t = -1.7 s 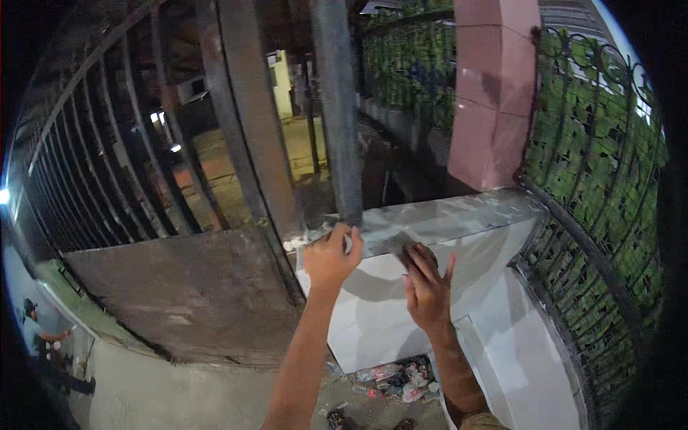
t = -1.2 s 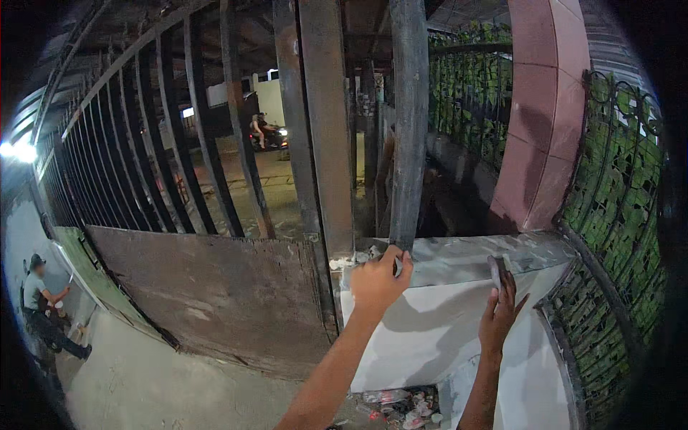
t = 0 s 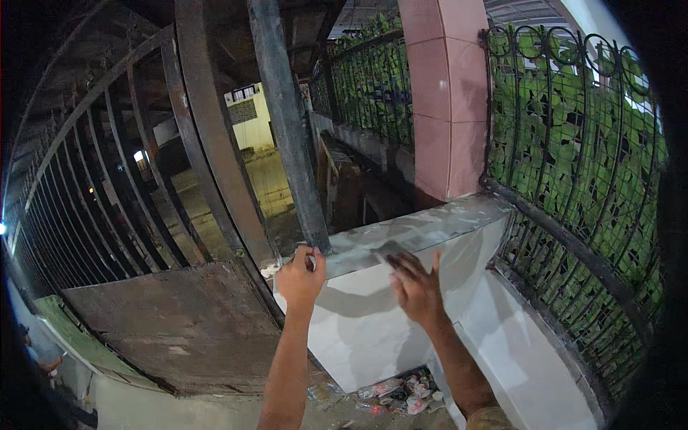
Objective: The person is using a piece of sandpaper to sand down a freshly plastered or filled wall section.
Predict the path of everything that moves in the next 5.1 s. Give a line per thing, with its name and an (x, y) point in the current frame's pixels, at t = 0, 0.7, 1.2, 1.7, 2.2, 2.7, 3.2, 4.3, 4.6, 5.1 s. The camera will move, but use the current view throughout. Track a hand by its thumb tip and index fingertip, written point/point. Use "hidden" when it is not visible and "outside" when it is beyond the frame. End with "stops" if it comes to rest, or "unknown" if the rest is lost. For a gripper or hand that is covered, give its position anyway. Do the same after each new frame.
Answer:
folded gray sandpaper: (391, 255) (440, 239) (440, 236) (442, 237) (380, 263) (429, 246) (408, 251) (417, 248) (384, 258) (385, 260)
right hand: (395, 277)/(394, 261) (438, 256)/(437, 242) (440, 254)/(441, 239) (443, 251)/(444, 237) (389, 277)/(388, 263) (430, 261)/(433, 245) (410, 273)/(410, 257) (413, 267)/(411, 253) (396, 277)/(394, 263) (391, 280)/(387, 265)

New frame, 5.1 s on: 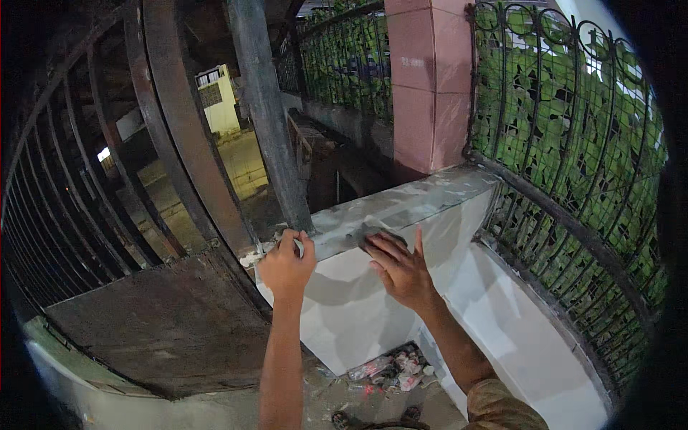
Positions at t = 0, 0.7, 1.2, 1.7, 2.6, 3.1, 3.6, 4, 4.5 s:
folded gray sandpaper: (373, 238) (417, 216) (398, 222) (409, 220) (397, 224) (401, 225) (406, 222) (382, 231) (411, 218)
right hand: (382, 259)/(376, 243) (411, 244)/(406, 227) (395, 249)/(391, 231) (406, 245)/(403, 230) (400, 244)/(400, 230) (403, 241)/(400, 231) (408, 245)/(401, 231) (406, 245)/(399, 231) (410, 248)/(405, 236)

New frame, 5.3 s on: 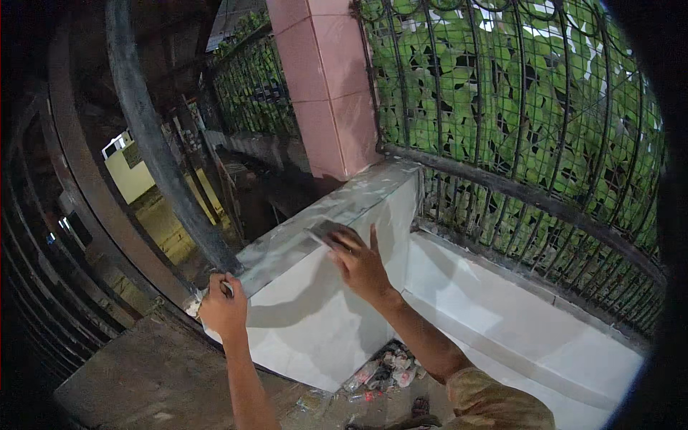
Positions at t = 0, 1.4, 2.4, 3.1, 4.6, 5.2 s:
folded gray sandpaper: (327, 233) (342, 423) (398, 370) (436, 384) outside outside
left hand: (227, 276)/(226, 283) (224, 282)/(223, 290) (332, 353)/(329, 343) (421, 385)/(425, 382) outside outside
right hand: (334, 265)/(324, 252) (355, 424)/(344, 415) (418, 364)/(408, 357) (445, 386)/(441, 383) outside outside

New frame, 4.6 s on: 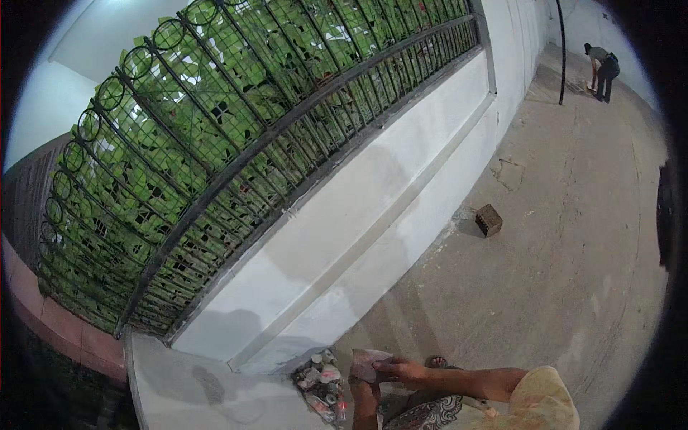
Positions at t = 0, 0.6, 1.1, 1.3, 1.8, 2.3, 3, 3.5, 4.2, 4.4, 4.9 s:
folded gray sandpaper: (371, 365) (370, 354) (356, 366) (335, 386) outside outside outside outside outside outside outside
left hand: (357, 362)/(364, 357) (349, 373)/(356, 363) (344, 383)/(346, 377) (329, 398)/(332, 391) outside outside outside outside outside outside outside
right hand: (378, 365)/(372, 370) (379, 357)/(376, 356) (361, 374)/(360, 370) (337, 391)/(339, 382) outside/(293, 426) outside outside outside outside outside outside

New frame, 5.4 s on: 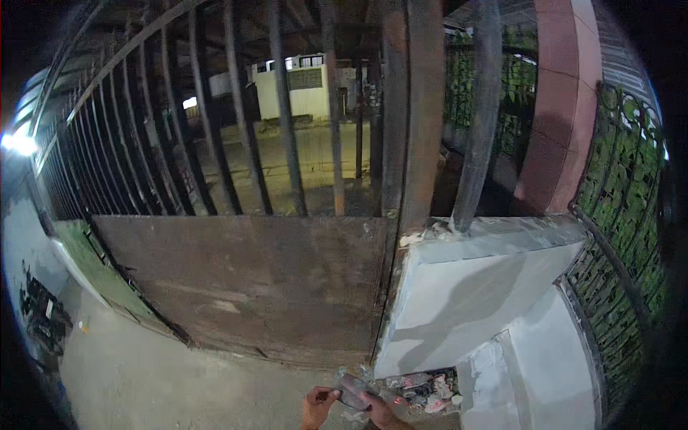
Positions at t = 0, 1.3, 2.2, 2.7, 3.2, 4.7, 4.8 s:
folded gray sandpaper: (354, 392) (434, 277) (424, 286) (418, 291) (420, 284) (428, 282) (437, 279)
left hand: (335, 394)/(335, 388) (379, 371)/(381, 360) (362, 367)/(363, 360) (373, 368)/(373, 357) unknown
right hand: (359, 400)/(355, 387) (417, 298)/(426, 276) (407, 301)/(411, 283) (407, 306)/(404, 289) (412, 301)/(407, 283) (421, 294)/(423, 276) (420, 294)/(423, 276)

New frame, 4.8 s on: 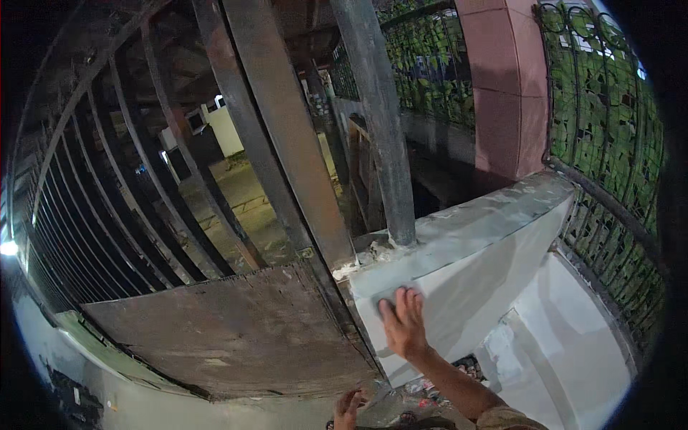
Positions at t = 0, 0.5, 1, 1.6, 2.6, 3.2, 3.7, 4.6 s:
folded gray sandpaper: (399, 301) (410, 294) (382, 311) (385, 309) (422, 285) (464, 264) (461, 267) (446, 265)
left hand: (354, 399)/(356, 390) (353, 398)/(355, 390) (354, 398)/(357, 389) (355, 397)/(359, 392) (356, 398)/(359, 393) (360, 397)/(362, 392) (367, 393)/(370, 389) (280, 317)/(275, 305)
right hand: (384, 320)/(379, 303) (392, 315)/(391, 297) (371, 327)/(364, 308) (375, 328)/(365, 310) (406, 308)/(407, 283) (443, 287)/(451, 260) (440, 292)/(446, 264) (436, 294)/(436, 267)

